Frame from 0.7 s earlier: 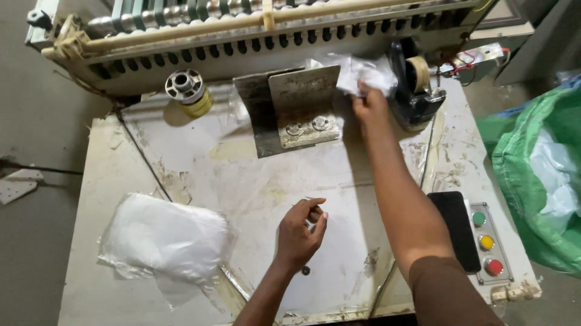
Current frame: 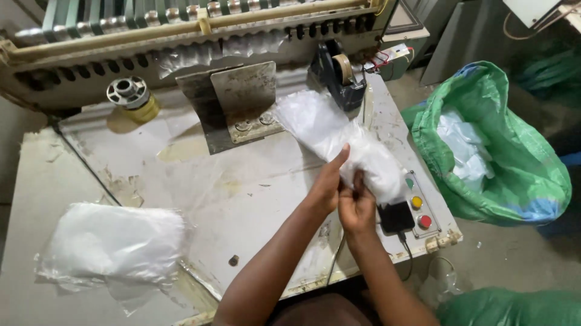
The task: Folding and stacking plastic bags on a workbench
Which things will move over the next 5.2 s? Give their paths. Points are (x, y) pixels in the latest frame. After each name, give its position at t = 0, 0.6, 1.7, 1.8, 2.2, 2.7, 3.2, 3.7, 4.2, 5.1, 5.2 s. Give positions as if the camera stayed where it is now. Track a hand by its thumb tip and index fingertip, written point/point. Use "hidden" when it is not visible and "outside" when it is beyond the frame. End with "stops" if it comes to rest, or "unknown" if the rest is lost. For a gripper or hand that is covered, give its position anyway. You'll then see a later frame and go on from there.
stack of clear plastic bags: (361, 158) (243, 278) (259, 253) (250, 238) (266, 246) (226, 219) (204, 220) (253, 211) (266, 198) outside outside
crinkled stack of clear plastic bags: (309, 118) (291, 181) (314, 238) (322, 218) (322, 232) (317, 208) (318, 173) stops
left hand: (349, 147)/(355, 156) (270, 260)/(251, 267) (234, 249)/(236, 248) (229, 245)/(231, 248) (238, 244)/(241, 253) (204, 228)/(200, 234) (200, 227)/(208, 229) (247, 208)/(247, 220) (265, 241)/(256, 229) outside/(276, 317) outside/(288, 314)
right hand: (361, 173)/(360, 167) (300, 224)/(260, 189) (293, 219)/(287, 220) (298, 216)/(293, 216) (302, 220)/(305, 225) (306, 195)/(311, 191) (305, 157)/(336, 143) (257, 236)/(258, 208) (296, 248)/(285, 207) (308, 318)/(285, 314) (309, 299)/(288, 308)

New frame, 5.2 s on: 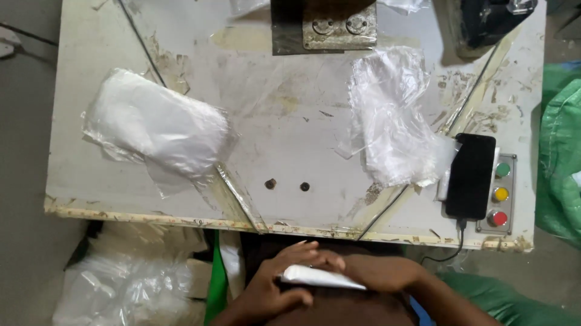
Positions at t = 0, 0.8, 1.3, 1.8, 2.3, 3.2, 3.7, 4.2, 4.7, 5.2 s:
stack of clear plastic bags: (320, 277) (320, 189) (347, 165) (338, 152) (288, 162) (308, 182) (311, 181) (320, 203) (332, 234) (330, 239)
single clear plastic bag: hidden hidden (169, 133) (291, 172) (262, 165) (324, 183) (316, 181) (320, 194) (332, 231) (331, 238)
left hand: (307, 286)/(310, 258) (286, 191)/(281, 153) (194, 149)/(200, 149) (253, 193)/(276, 178) (311, 179)/(314, 171) (324, 200)/(306, 158) (309, 191)/(303, 155) (318, 194)/(311, 167) (324, 217)/(322, 202) (325, 215)/(318, 217)
right hand: (341, 260)/(310, 250) (329, 202)/(331, 184) (341, 179)/(343, 166) (336, 175)/(333, 158) (311, 181)/(315, 190) (359, 169)/(357, 150) (314, 202)/(319, 158) (329, 187)/(327, 167) (338, 213)/(332, 202) (333, 214)/(331, 214)

